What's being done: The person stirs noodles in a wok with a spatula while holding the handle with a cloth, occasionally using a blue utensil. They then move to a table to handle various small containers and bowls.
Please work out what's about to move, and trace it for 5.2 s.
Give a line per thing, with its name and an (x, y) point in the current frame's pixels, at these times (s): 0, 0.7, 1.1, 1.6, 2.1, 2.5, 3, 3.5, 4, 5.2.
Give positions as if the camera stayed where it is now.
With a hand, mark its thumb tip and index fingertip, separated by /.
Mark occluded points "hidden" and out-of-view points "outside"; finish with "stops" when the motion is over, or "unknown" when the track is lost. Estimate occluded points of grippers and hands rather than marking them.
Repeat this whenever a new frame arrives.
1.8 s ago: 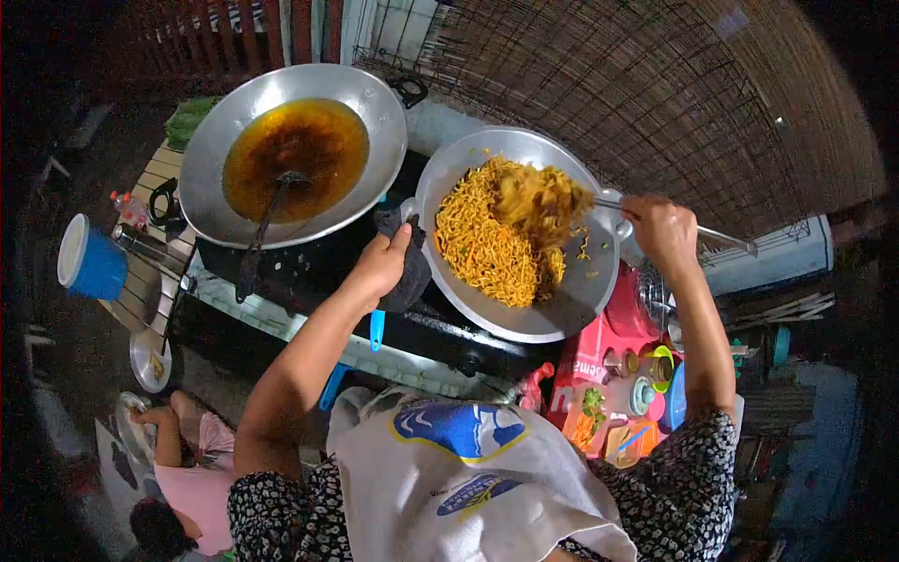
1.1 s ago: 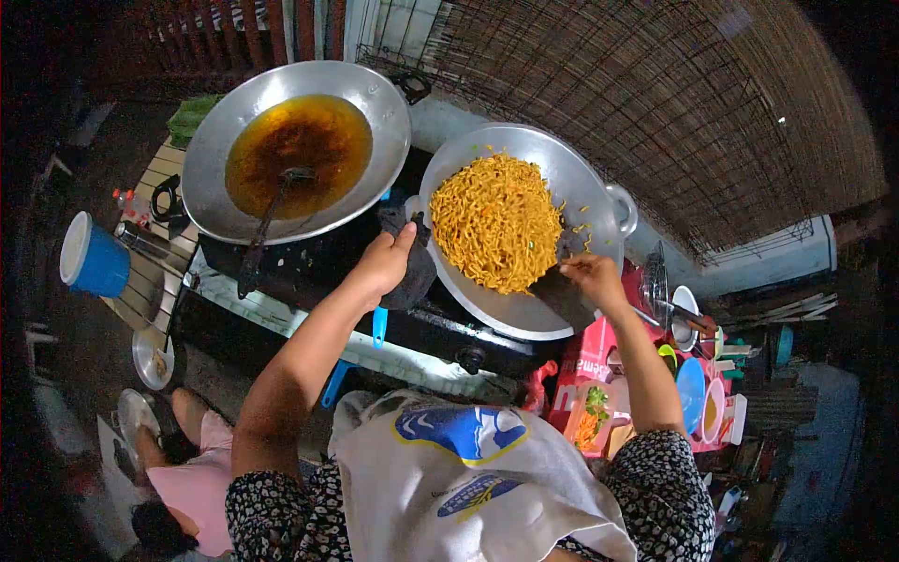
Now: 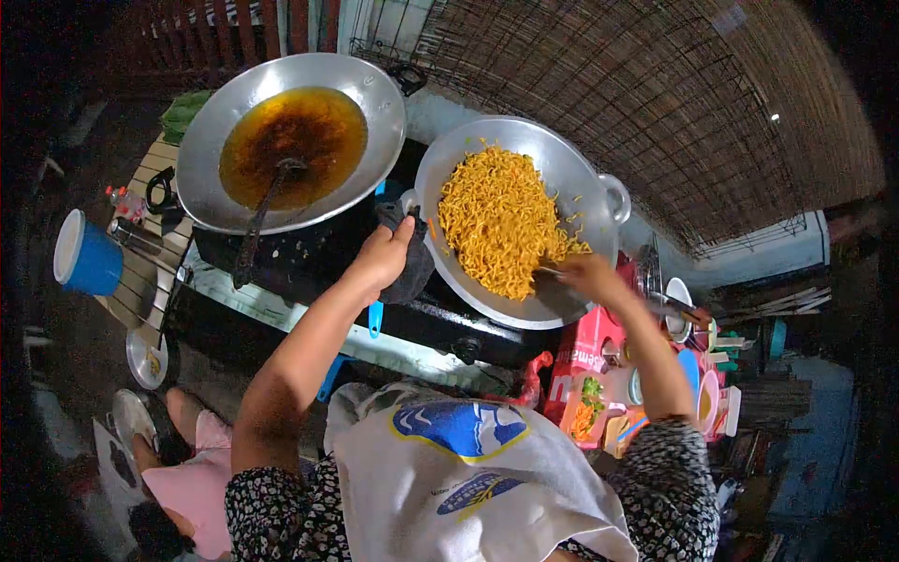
long metal spatula: (562, 274) (616, 221) (603, 211) (611, 257) (536, 239) (510, 244) (613, 304) (595, 232) (599, 245) (579, 238)
dark cloth: (412, 264) (412, 268) (398, 284) (367, 293) (319, 350) (333, 349) (321, 353) (336, 361) (335, 355) (356, 357)
pile of fried noodles: (500, 222) (514, 216) (503, 224) (507, 223) (508, 218) (515, 213) (523, 223) (518, 219) (516, 220) (500, 215)
left hand: (411, 221)/(388, 234) (414, 220)/(393, 234) (393, 239)/(390, 247) (334, 260)/(348, 265) (295, 340)/(290, 325) (302, 328)/(307, 311) (282, 333)/(292, 321) (332, 357)/(314, 338) (296, 329)/(316, 322) (334, 357)/(326, 322)
right hand: (561, 278)/(565, 271) (633, 233)/(626, 220) (633, 232)/(620, 215) (642, 254)/(635, 243) (558, 255)/(549, 242) (529, 272)/(520, 249) (629, 296)/(620, 287) (602, 249)/(597, 242) (606, 261)/(596, 256) (578, 258)/(578, 248)

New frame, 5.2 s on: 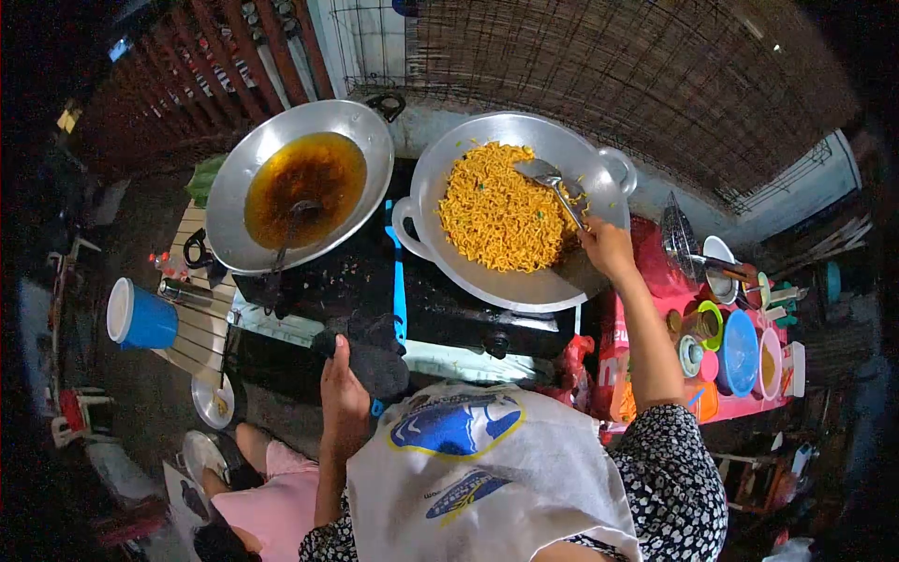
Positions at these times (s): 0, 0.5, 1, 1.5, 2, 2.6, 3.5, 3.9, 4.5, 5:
long metal spatula: (573, 212) (555, 182) (555, 182) (555, 182) (555, 182) (555, 182) (555, 182) (555, 182) (572, 214) (643, 198)
dark cloth: (374, 360) (366, 361) (371, 359) (378, 362) (377, 367) (403, 360) (374, 355) (379, 352) (389, 307) (413, 247)
left hand: (355, 362)/(342, 333) (347, 368)/(337, 339) (345, 364)/(335, 332) (347, 353)/(361, 347) (356, 368)/(353, 343) (389, 362)/(382, 335) (343, 351)/(357, 305) (372, 353)/(374, 330) (346, 286)/(371, 271) (402, 226)/(389, 226)
right hand: (585, 234)/(585, 223) (530, 205)/(540, 202) (545, 194)/(548, 194) (529, 217)/(536, 209) (548, 201)/(550, 202) outside (385, 385)/(390, 355) (402, 386)/(393, 377) (587, 236)/(589, 224) (658, 202)/(656, 197)

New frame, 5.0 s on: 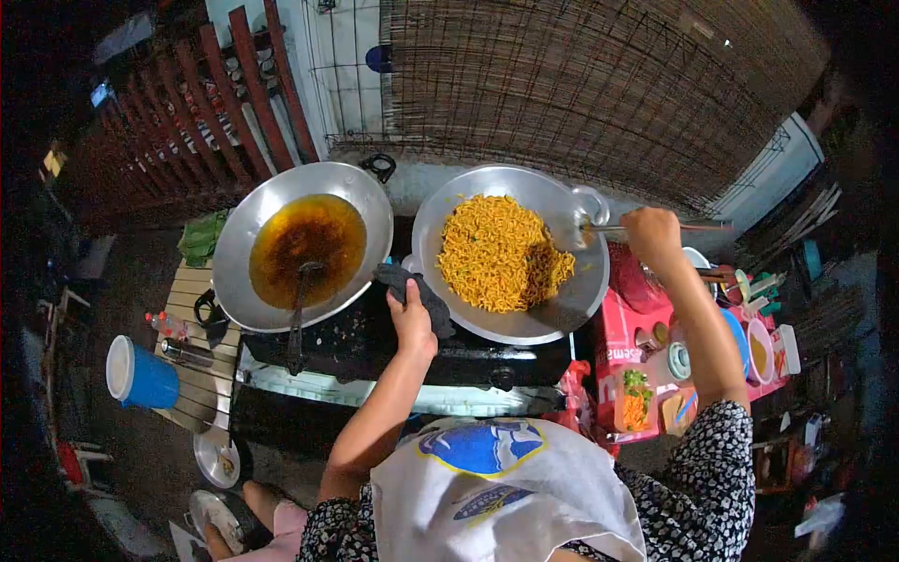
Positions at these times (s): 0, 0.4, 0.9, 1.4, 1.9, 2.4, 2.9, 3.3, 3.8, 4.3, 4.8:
long metal spatula: (618, 229) (616, 268) (583, 216) (600, 232) (598, 200) (606, 250) (575, 206) (571, 270) (585, 243) (573, 237) (559, 258)
dark cloth: (421, 298) (421, 297) (416, 287) (412, 285) (411, 287) (413, 287) (412, 286) (413, 285) (413, 288) (397, 345) (405, 430)
left hand: (411, 279)/(396, 280) (411, 282)/(394, 287) (409, 277)/(396, 276) (408, 274)/(394, 274) (406, 275)/(397, 274) (408, 272)/(389, 277) (407, 274)/(399, 274) (410, 274)/(395, 274) (411, 277)/(396, 279) (376, 338)/(381, 321) (362, 441)/(383, 411)
right hand: (632, 230)/(629, 226) (563, 254)/(565, 248) (603, 219)/(604, 218) (557, 228)/(558, 227) (613, 198)/(614, 199) (562, 250)/(563, 245) (589, 205)/(591, 205) (572, 268)/(575, 263) (589, 249)/(589, 243) (594, 255)/(581, 236) (577, 277)/(570, 261)

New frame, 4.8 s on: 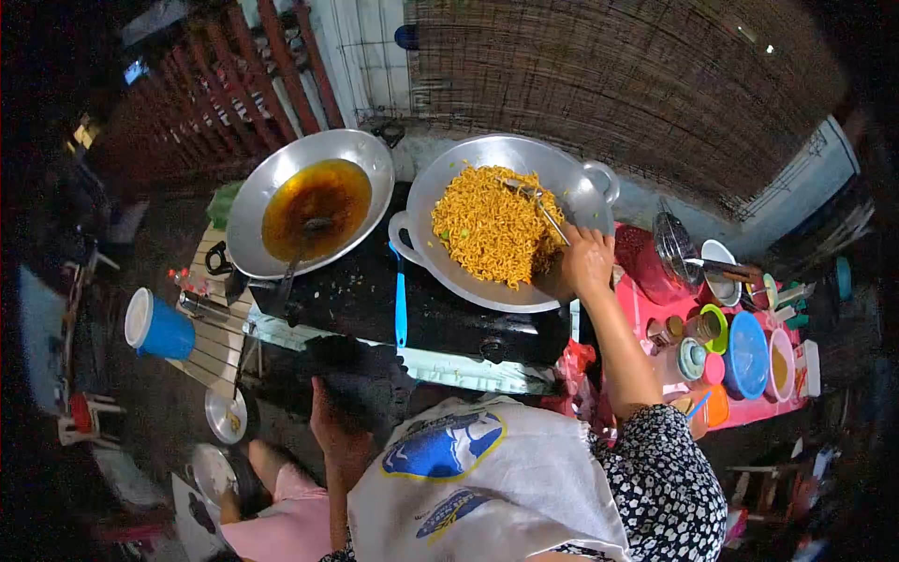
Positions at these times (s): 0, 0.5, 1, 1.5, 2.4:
long metal spatula: (558, 228) (577, 256) stops
dark cloth: (360, 379) (393, 416) (435, 507) (541, 511) (747, 400)
left hand: (314, 381)/(342, 357) (382, 422)/(397, 409) (425, 495)/(409, 473) (537, 507)/(542, 492) (666, 473)/(660, 459)
right hand: (574, 249)/(567, 231) (417, 450)/(413, 444) (472, 526)/(467, 508) (540, 525)/(553, 498) (754, 397)/(753, 393)

